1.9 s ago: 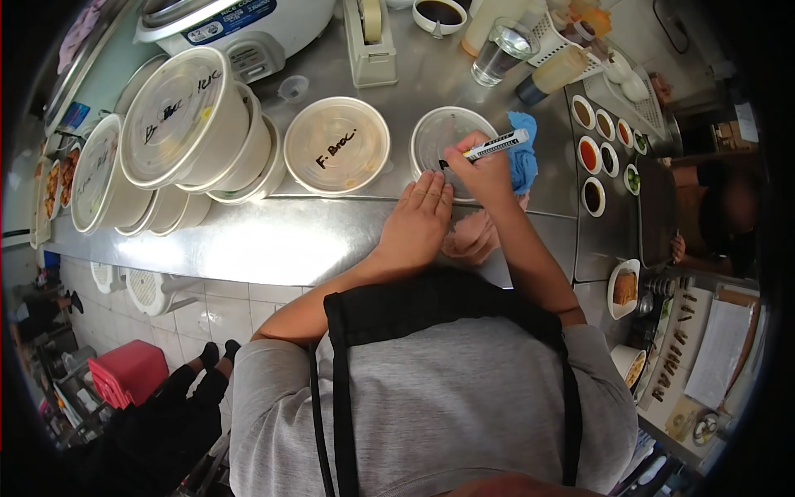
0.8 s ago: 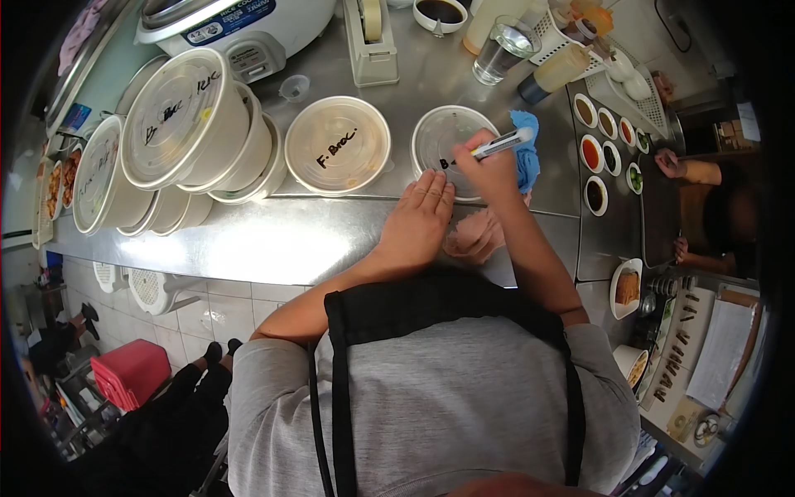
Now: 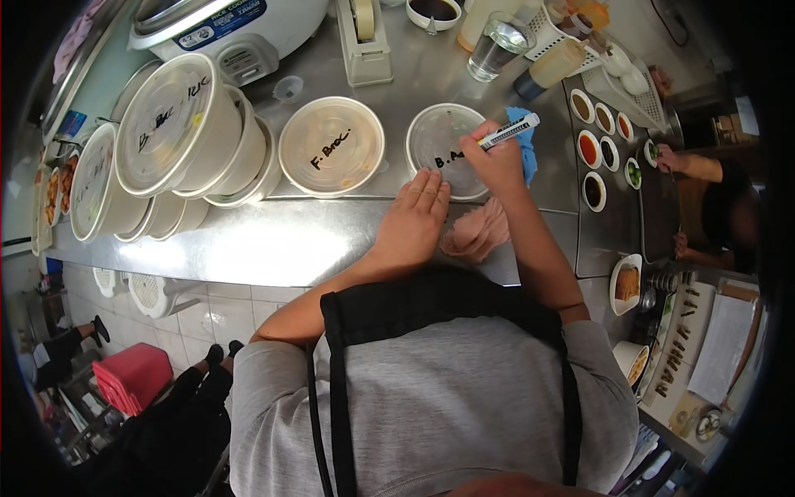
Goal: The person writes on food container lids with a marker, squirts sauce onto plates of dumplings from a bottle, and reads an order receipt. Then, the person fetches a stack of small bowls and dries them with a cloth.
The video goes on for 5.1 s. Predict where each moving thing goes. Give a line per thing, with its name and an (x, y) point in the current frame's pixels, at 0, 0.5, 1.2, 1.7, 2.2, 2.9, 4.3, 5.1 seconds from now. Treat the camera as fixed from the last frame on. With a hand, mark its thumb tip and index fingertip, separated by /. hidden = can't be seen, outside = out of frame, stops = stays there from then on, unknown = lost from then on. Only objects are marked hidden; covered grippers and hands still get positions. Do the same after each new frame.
white marker pen: (506, 132) (507, 130) (553, 135) (523, 196) (518, 199) (465, 18) hidden hidden
round lidded food container marked B. Ado.: (448, 150) (448, 150) (448, 150) (448, 150) (448, 150) (448, 146) (325, 130) (327, 126)
left hand: (434, 214)/(443, 185) (433, 214)/(442, 186) (434, 210)/(444, 176) (451, 233)/(451, 174) (452, 221)/(446, 156) (414, 131)/(378, 70) (271, 159)/(264, 158) (275, 257)/(240, 256)
right hand: (462, 140)/(471, 143) (467, 138)/(476, 141) (510, 127)/(512, 133) (476, 198)/(476, 197) (489, 183)/(485, 193) (395, 25)/(419, 34) unknown

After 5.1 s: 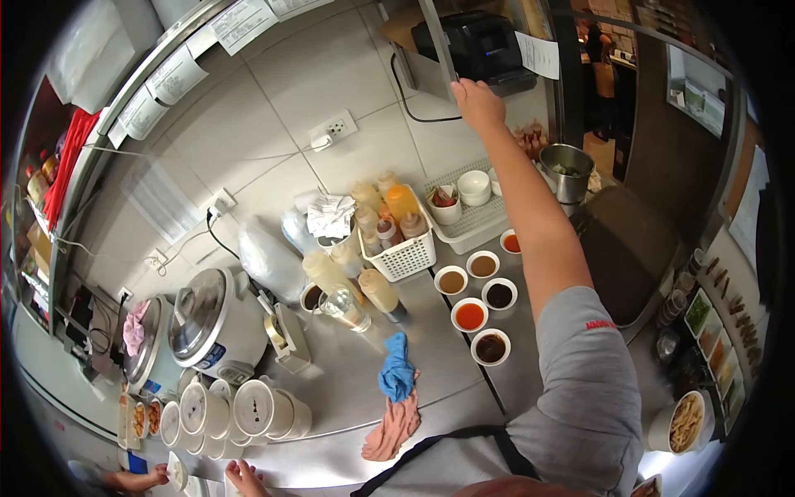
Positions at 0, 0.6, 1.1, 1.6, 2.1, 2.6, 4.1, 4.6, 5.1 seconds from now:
white square plate of dumplings: hidden (183, 495) (183, 495) (183, 495) (315, 456) (320, 450) (305, 446) (298, 456) (285, 463)
squeeze bottle of reddish-brown sauce: (349, 261) (349, 261) (349, 261) (349, 261) (349, 261) (349, 261) (326, 256) (390, 351) (343, 406)
left hand: (240, 459)/(233, 460) (250, 409)/(262, 415) (285, 432)/(282, 423) (293, 454)/(287, 448) (304, 462)/(304, 465) (317, 471)/(321, 461) (315, 467)/(318, 458) (320, 471)/(321, 460) (319, 474)/(320, 462)
right hand: (455, 86)/(465, 80) (514, 144)/(522, 146) (426, 203)/(425, 196) (324, 292)/(325, 286) (375, 312)/(399, 275) (382, 321)/(405, 297) (320, 249)/(334, 219) (394, 362)/(389, 333) (350, 410)/(327, 412)

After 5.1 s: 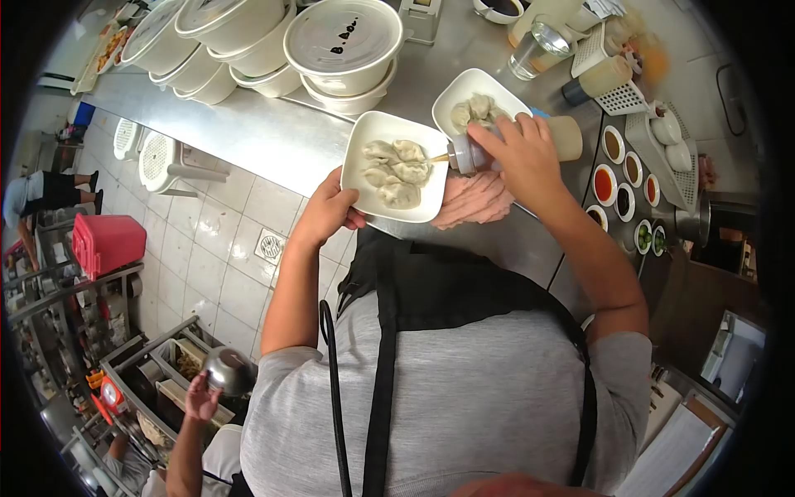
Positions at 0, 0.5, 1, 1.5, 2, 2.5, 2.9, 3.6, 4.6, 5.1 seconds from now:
white square plate of dumplings: (394, 168) (390, 165) (397, 166) (401, 165) (404, 161) (402, 159) (410, 170) (454, 211) (522, 201) (544, 191)
squeeze bottle of reddish-brown sauce: (515, 145) (510, 148) (575, 156) (583, 153) (577, 74) (571, 47) stops
blue cloth: (540, 116) (540, 116) (540, 116) (540, 116) (540, 116) (545, 136) (546, 184) (519, 193) (535, 253) (535, 244)
left hand: (354, 192)/(359, 172) (352, 192)/(357, 170) (349, 191)/(355, 174) (349, 188)/(357, 172) (350, 185)/(359, 170) (349, 179)/(356, 161) (356, 184)/(370, 162) (400, 196)/(421, 178) (490, 195)/(478, 211) (510, 169)/(513, 198)
right hand: (500, 151)/(476, 129) (493, 153)/(469, 128) (561, 161)/(551, 125) (566, 154)/(563, 120) (567, 68)/(605, 77) (541, 122)/(547, 126) (547, 175)/(540, 166) (517, 178)/(521, 169) (551, 219)/(548, 206) (567, 230)/(569, 217)

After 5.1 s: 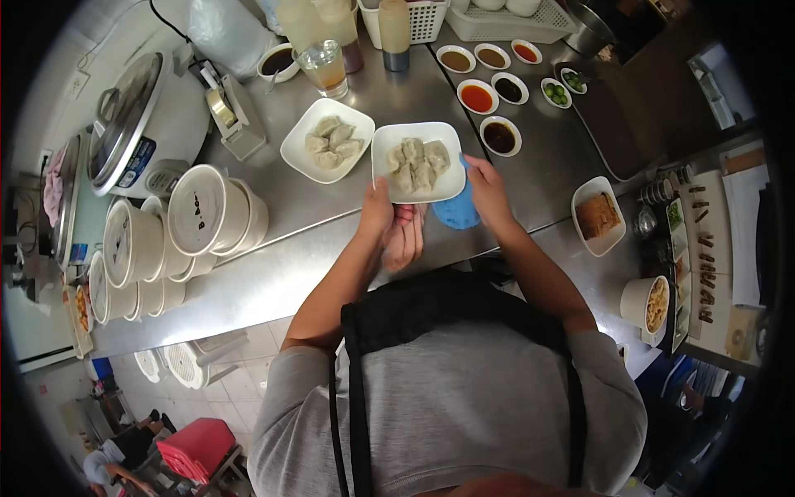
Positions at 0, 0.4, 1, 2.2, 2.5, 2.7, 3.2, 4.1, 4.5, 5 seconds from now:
white square plate of dumplings: (419, 163) (414, 107) (406, 93) (582, 133) (593, 159) (603, 179) (630, 182) (647, 131) (639, 127) (637, 126)
white square plate of dumplings: (328, 140) (328, 140) (325, 138) (528, 92) (575, 98) (588, 117) (585, 145) (621, 134) (625, 140) (622, 142)
blue cloth: (457, 204) (444, 188) (436, 174) stops
left hand: (379, 176)/(404, 191) (393, 122)/(409, 132) (334, 173)/(338, 164) (487, 120)/(488, 111) (539, 120)/(538, 112) (560, 138)/(553, 126) (557, 166)/(551, 151) (595, 133)/(593, 125) (602, 128)/(602, 127) (600, 128)/(590, 134)
right hand: (469, 168)/(464, 156) (456, 154)/(450, 144) (424, 128)/(433, 129) (600, 155)/(594, 147) (612, 175)/(606, 165) (618, 198)/(612, 184) (641, 207)/(639, 194) (643, 150)/(640, 147) (636, 144)/(631, 144) (639, 149)/(632, 147)

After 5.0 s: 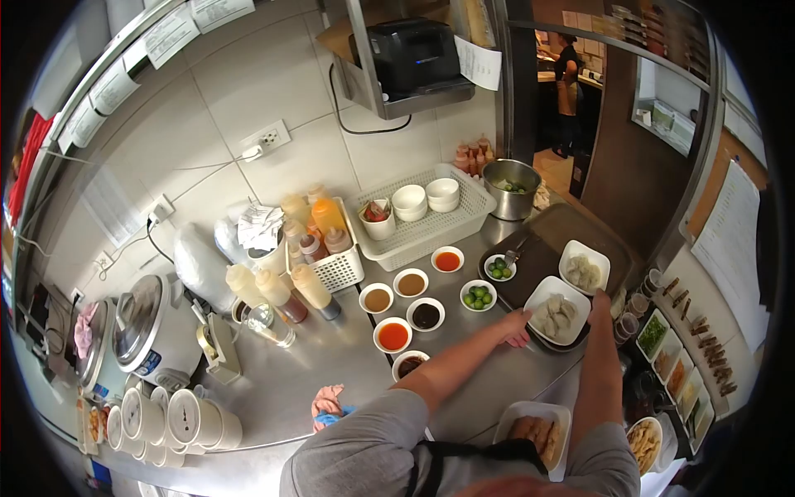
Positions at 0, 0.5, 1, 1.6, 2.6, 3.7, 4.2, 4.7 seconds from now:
white square plate of dumplings: (584, 268) (588, 271) (586, 279) stops
white square plate of dumplings: (556, 311) (556, 311) (551, 318) (545, 323) stops
left hand: (531, 309)/(528, 315) (531, 310)/(529, 318) (524, 314)/(523, 326) (513, 332)/(511, 327) (480, 384)/(484, 375) (477, 381)/(481, 379) (476, 379)/(481, 376) (478, 386)/(482, 375)
right hand: (596, 289)/(590, 289) (591, 295)/(588, 295) (587, 303)/(583, 303) (583, 307)/(575, 307) (472, 414)/(479, 396) (506, 413)/(510, 402) (477, 414)/(487, 395) (462, 424)/(473, 400)

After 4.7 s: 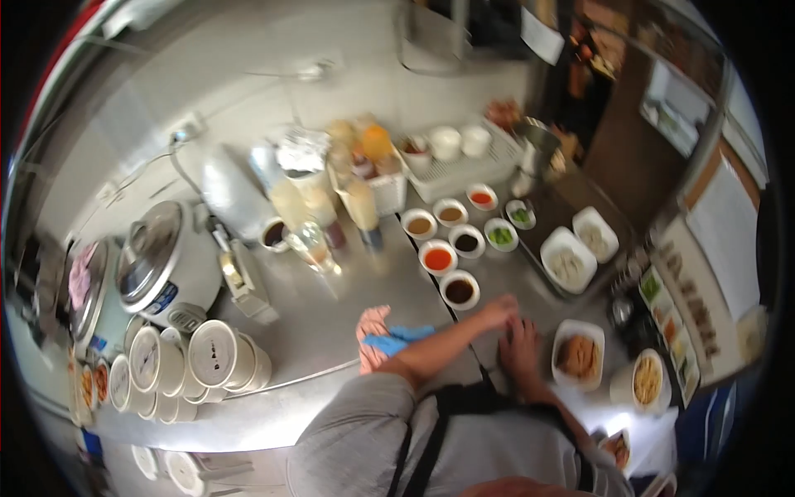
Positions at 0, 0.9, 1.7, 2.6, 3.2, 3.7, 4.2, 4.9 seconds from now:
left hand: (515, 309)/(517, 300) (481, 167)/(469, 147) (589, 382)/(601, 354) outside (620, 492)/(632, 481) (689, 427)/(690, 420) (660, 403)/(657, 399) (715, 334)/(712, 331)
right hand: (504, 343)/(516, 319) (505, 338)/(517, 318) outside outside (669, 478)/(671, 469) outside (684, 451)/(682, 450) (724, 409)/(722, 412)

